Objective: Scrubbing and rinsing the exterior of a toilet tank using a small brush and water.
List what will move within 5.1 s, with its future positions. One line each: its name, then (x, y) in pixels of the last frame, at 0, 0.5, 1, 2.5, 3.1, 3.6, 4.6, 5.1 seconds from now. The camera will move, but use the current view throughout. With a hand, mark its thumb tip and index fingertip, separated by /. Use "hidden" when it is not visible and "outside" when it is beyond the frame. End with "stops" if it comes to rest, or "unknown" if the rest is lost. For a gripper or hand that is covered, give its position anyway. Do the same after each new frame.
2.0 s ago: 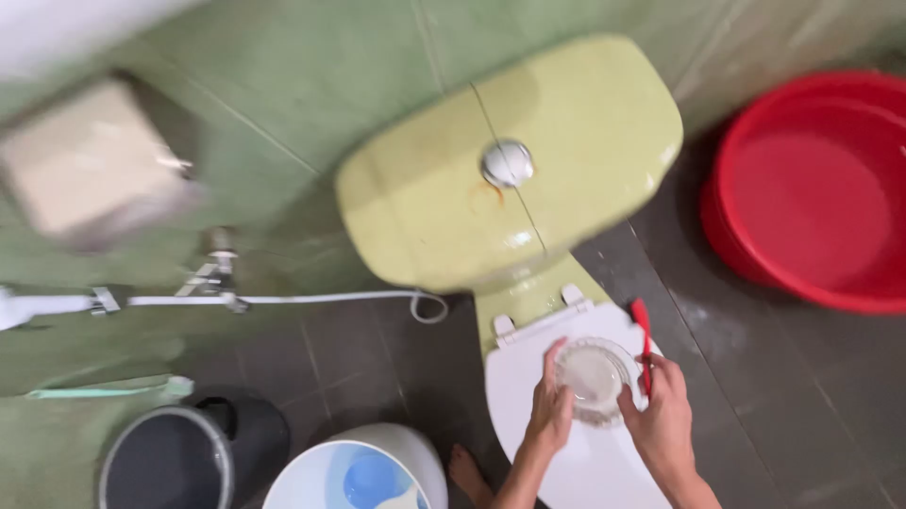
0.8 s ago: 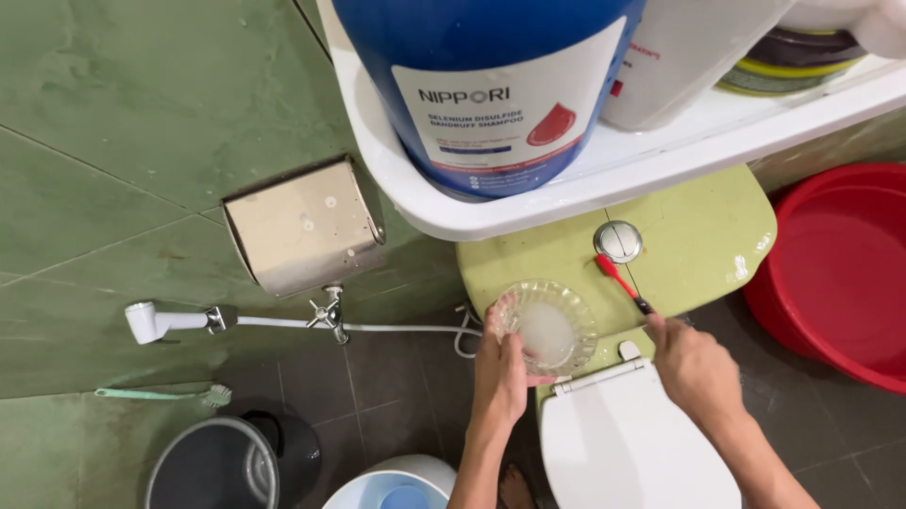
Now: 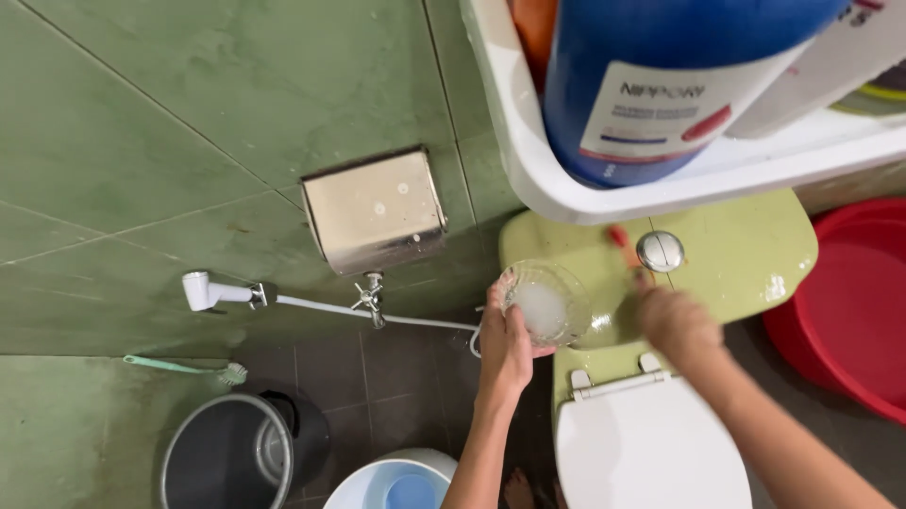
clear fluted glass bowl: (544, 305) (570, 291) (585, 280) (550, 307) (541, 318) (532, 313) stops
red and black toothbrush: (638, 271) (682, 241) (672, 249) (648, 280) (655, 254) (612, 262) (576, 266) (614, 261)
left hand: (513, 305)/(515, 272) (543, 292)/(539, 283) (557, 266)/(558, 243) (513, 312)/(514, 282) (505, 320)/(508, 290) (501, 316)/(505, 285) (491, 318)/(497, 290) (493, 320)/(496, 290)
right hand: (641, 279)/(662, 319) (665, 244)/(662, 289) (662, 217)/(637, 264) (674, 308)/(673, 287) (666, 269)/(663, 264) (632, 290)/(616, 270) (615, 295)/(620, 301) (651, 287)/(665, 298)

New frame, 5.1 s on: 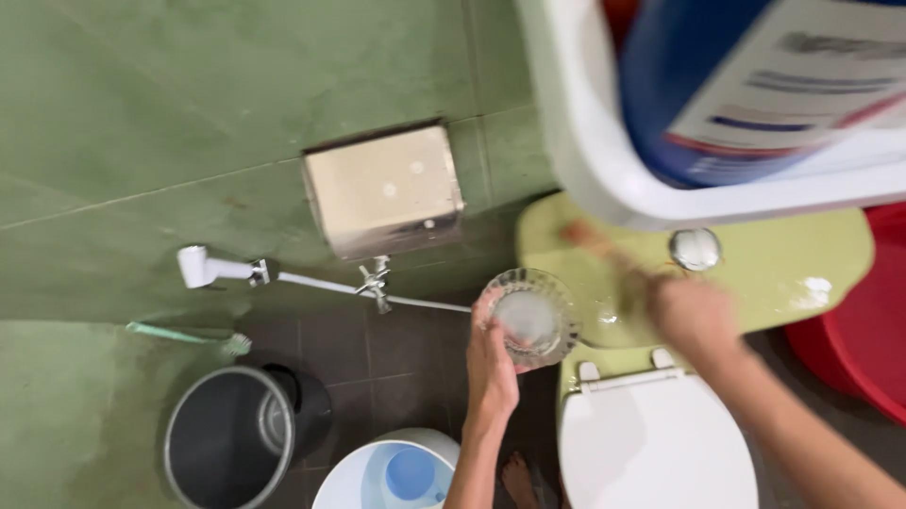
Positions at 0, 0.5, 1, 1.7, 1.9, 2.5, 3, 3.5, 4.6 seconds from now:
clear fluted glass bowl: (531, 317) (642, 289) (641, 311) (613, 310) (614, 313) (610, 313) (612, 314) (745, 311) (724, 256)
red and black toothbrush: (620, 260) (709, 288) (793, 283) (685, 303) (684, 285) (679, 290) (713, 284) outside (791, 247)
left hand: (494, 321)/(498, 289) (602, 278)/(603, 252) (609, 294)/(604, 269) (578, 301)/(578, 274) (578, 303)/(581, 276) (570, 304)/(569, 276) (572, 306)/(579, 280) (704, 293)/(700, 270) (694, 275)/(676, 236)
right hand: (657, 289)/(671, 301) (755, 325)/(768, 335) (779, 336)/(765, 332) (729, 336)/(718, 309) (719, 321)/(707, 287) (693, 314)/(699, 327) (736, 308)/(755, 353) (894, 251)/outside (854, 260)/(823, 244)

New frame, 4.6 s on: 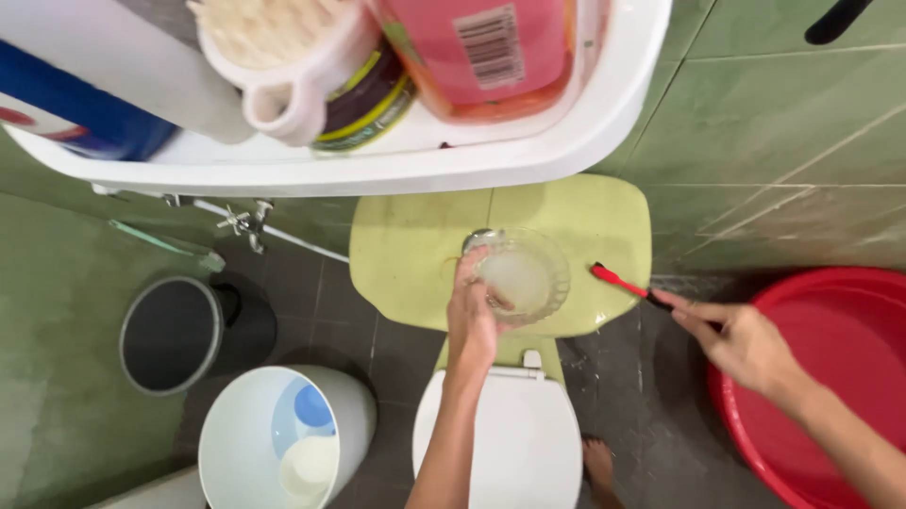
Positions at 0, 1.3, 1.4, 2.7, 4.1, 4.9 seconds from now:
clear fluted glass bowl: (520, 276) (524, 326) (526, 325) (493, 356) (426, 369) (360, 339)
red and black toothbrush: (646, 294) (657, 305) (654, 307) (634, 305) (573, 325) (456, 310)
left hand: (480, 284)/(488, 249) (489, 335)/(491, 302) (490, 335)/(490, 297) (454, 370)/(456, 336) (383, 384)/(393, 349) (314, 343)/(333, 314)
right hand: (693, 319)/(679, 299) (696, 302)/(684, 301) (691, 320)/(681, 316) (644, 324)/(684, 354) (557, 347)/(576, 378) (455, 335)/(478, 369)

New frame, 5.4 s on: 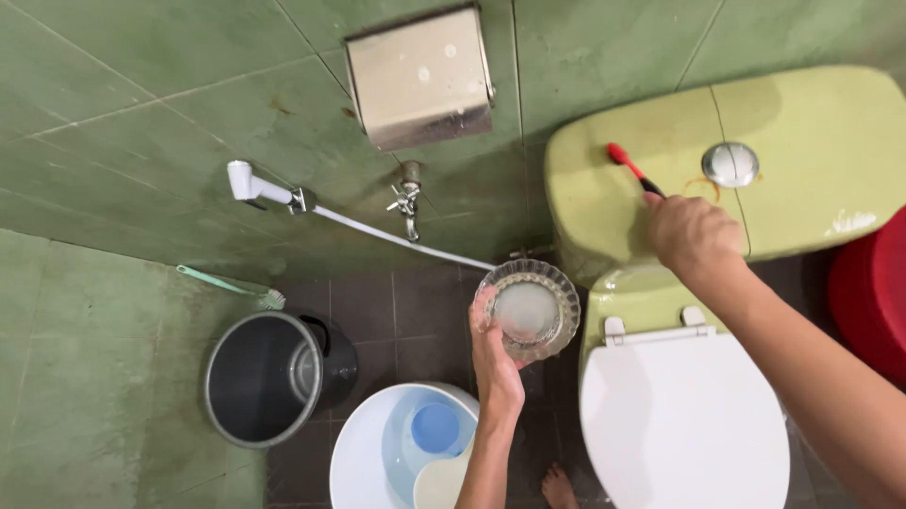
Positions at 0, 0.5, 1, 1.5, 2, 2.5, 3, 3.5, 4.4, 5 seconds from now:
clear fluted glass bowl: (529, 308) (541, 284) (624, 212) (647, 177) (673, 161) stops
red and black toothbrush: (646, 182) (591, 224) (774, 174) (768, 171) (697, 151) (683, 120) (741, 158) (722, 135) (712, 167) (802, 115)
left hand: (491, 318)/(490, 287) (503, 292)/(505, 260) (586, 203)/(575, 190) (617, 176)/(580, 165) (725, 256)/(708, 229) (749, 249)/(733, 218) (763, 237)/(749, 206) (783, 233)/(768, 202) (783, 265)/(766, 234) (794, 244)/(775, 217)
right hand: (633, 229)/(671, 239) (613, 238)/(655, 252) (775, 192)/(805, 224) (775, 192)/(816, 209) (717, 154)/(755, 169) (691, 134)/(723, 144) (765, 163)/(790, 172) (738, 169)/(768, 175) (725, 171)/(756, 179) (840, 127)/(793, 110)

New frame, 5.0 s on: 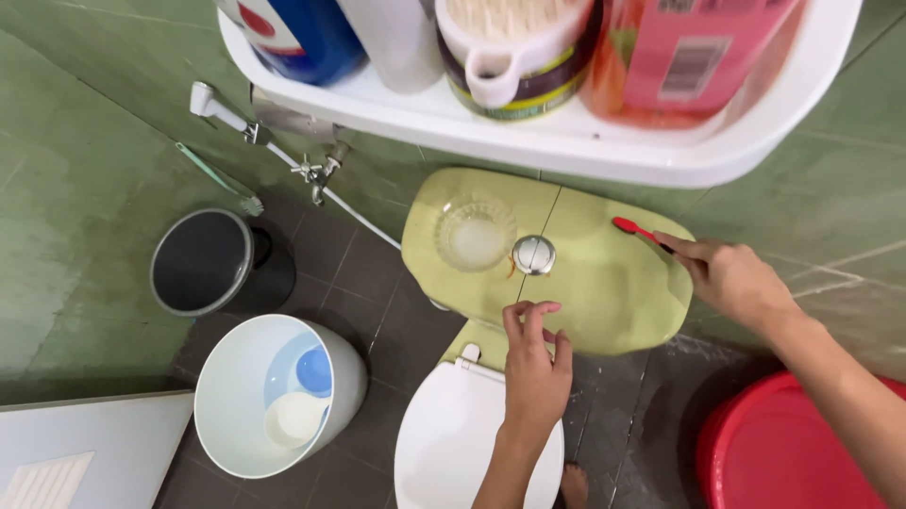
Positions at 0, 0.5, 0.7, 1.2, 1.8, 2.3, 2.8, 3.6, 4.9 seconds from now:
red and black toothbrush: (661, 243) (714, 276) (689, 276) (698, 241) (676, 267) (658, 269) (650, 263) (656, 252) (605, 268)
left hand: (562, 335)/(557, 307) (576, 357)/(567, 331) (592, 351)/(580, 323) (640, 343)/(623, 315) (631, 341)/(612, 315) (635, 340)/(613, 315) (635, 329)/(614, 308) (629, 327)/(607, 305) (584, 346)/(561, 325)
right hand: (682, 266)/(659, 236) (727, 306)/(724, 283) (696, 289)/(728, 289) (698, 267)/(737, 280) (683, 267)/(722, 286) (660, 259)/(686, 278) (658, 264)/(683, 283) (662, 283)/(677, 284) (611, 276)/(648, 279)

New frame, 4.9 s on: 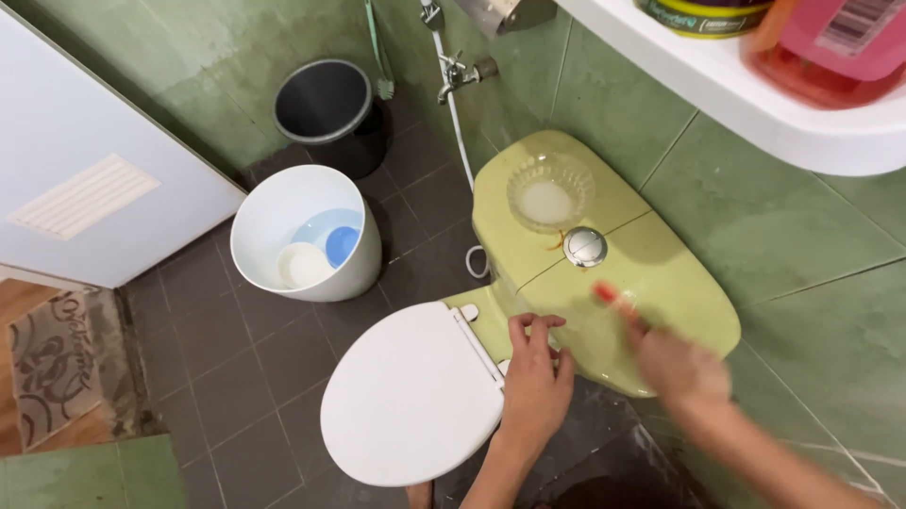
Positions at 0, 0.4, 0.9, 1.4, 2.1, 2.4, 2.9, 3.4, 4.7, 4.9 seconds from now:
red and black toothbrush: (633, 321) (628, 338) (651, 309) (667, 320) (645, 291) (577, 324) (601, 301) (599, 299) (542, 267) (542, 274)
left hand: (565, 354)/(558, 324) (569, 351)/(564, 322) (570, 352)/(565, 323) (569, 354)/(564, 326) (572, 358)/(564, 327) (554, 349)/(545, 321) (515, 343)/(507, 315) (481, 321)/(478, 297) (462, 279)/(466, 255) (451, 270)/(455, 247)
right hand: (632, 330)/(664, 358) (639, 324)/(661, 358) (634, 330)/(659, 358) (649, 345)/(659, 352) (626, 308)/(646, 333) (581, 338)/(602, 358) (615, 322)/(600, 288) (594, 335)/(595, 291) (536, 274)/(564, 282) (535, 278)/(551, 301)

